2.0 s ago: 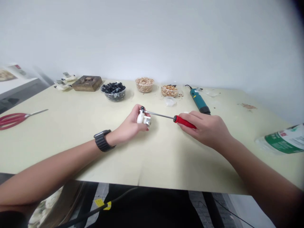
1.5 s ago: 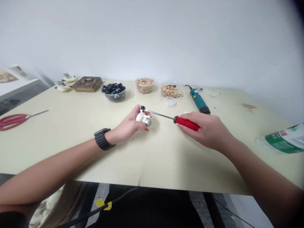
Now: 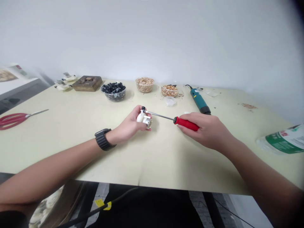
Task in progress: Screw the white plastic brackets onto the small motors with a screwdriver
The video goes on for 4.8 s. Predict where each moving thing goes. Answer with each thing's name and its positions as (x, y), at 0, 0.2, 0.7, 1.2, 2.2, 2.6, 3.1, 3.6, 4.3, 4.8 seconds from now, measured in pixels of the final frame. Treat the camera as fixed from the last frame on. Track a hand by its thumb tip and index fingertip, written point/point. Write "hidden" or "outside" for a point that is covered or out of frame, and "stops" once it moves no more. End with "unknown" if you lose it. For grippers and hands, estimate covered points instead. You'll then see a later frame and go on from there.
right hand: (181, 125)/(179, 123) (181, 125)/(179, 122) (178, 130)/(180, 127) (180, 125)/(180, 121) (178, 127)/(177, 128) (179, 127)/(178, 128) (181, 127)/(178, 125) (178, 128)/(177, 130) (175, 132)/(174, 127) (175, 132)/(178, 128)

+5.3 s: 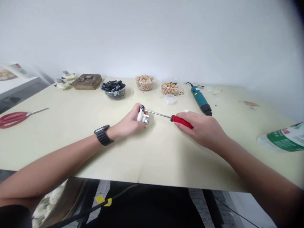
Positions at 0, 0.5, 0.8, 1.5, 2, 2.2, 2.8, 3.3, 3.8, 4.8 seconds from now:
right hand: (178, 123)/(176, 120) (179, 122)/(177, 118) (178, 124)/(177, 120) (177, 126)/(177, 127) (174, 128)/(176, 131) (175, 131)/(178, 129) (182, 124)/(181, 120) (180, 126)/(177, 123) (177, 127)/(178, 129) (176, 128)/(175, 130)

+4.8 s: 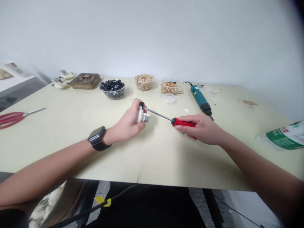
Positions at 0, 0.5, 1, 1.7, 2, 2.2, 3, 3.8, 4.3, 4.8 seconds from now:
right hand: (176, 128)/(175, 130) (178, 123)/(178, 124) (182, 121)/(180, 117) (180, 123)/(179, 121) (177, 127)/(179, 125) (177, 128)/(182, 124) (181, 124)/(181, 120) (181, 123)/(182, 121) (178, 126)/(179, 126) (178, 125)/(178, 124)

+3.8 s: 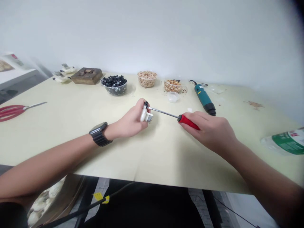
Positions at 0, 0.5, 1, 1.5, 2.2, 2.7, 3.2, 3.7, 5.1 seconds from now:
right hand: (185, 123)/(185, 120) (181, 126)/(182, 126) (181, 124)/(181, 123) (188, 119)/(188, 118) (187, 120)/(188, 118) (188, 121)/(189, 119) (187, 122)/(190, 118) (184, 126)/(185, 127) (179, 131)/(180, 128)

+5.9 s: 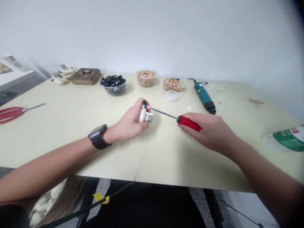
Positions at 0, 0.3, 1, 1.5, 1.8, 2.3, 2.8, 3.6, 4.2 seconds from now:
right hand: (181, 125)/(184, 127) (179, 126)/(183, 129) (179, 127)/(182, 130) (180, 129)/(183, 130) (182, 128)/(186, 126) (181, 126)/(184, 129) (179, 127)/(184, 132) (178, 127)/(186, 134) (177, 127)/(182, 135)

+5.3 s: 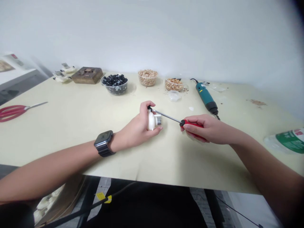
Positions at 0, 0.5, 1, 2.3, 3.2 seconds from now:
small motor with white plastic bracket: (153, 120) (150, 118) (150, 117) (144, 106) (145, 102)
red-handled screwdriver: (181, 123) (182, 119) (181, 122) (186, 115) (182, 116)
left hand: (160, 129)/(155, 107) (152, 130)/(153, 114) (149, 130)/(153, 114) (149, 118)/(147, 101) (154, 110)/(150, 95)
right hand: (182, 127)/(185, 134) (185, 125)/(188, 126) (183, 127)/(190, 133) (185, 120)/(188, 128) (181, 119)/(185, 129)

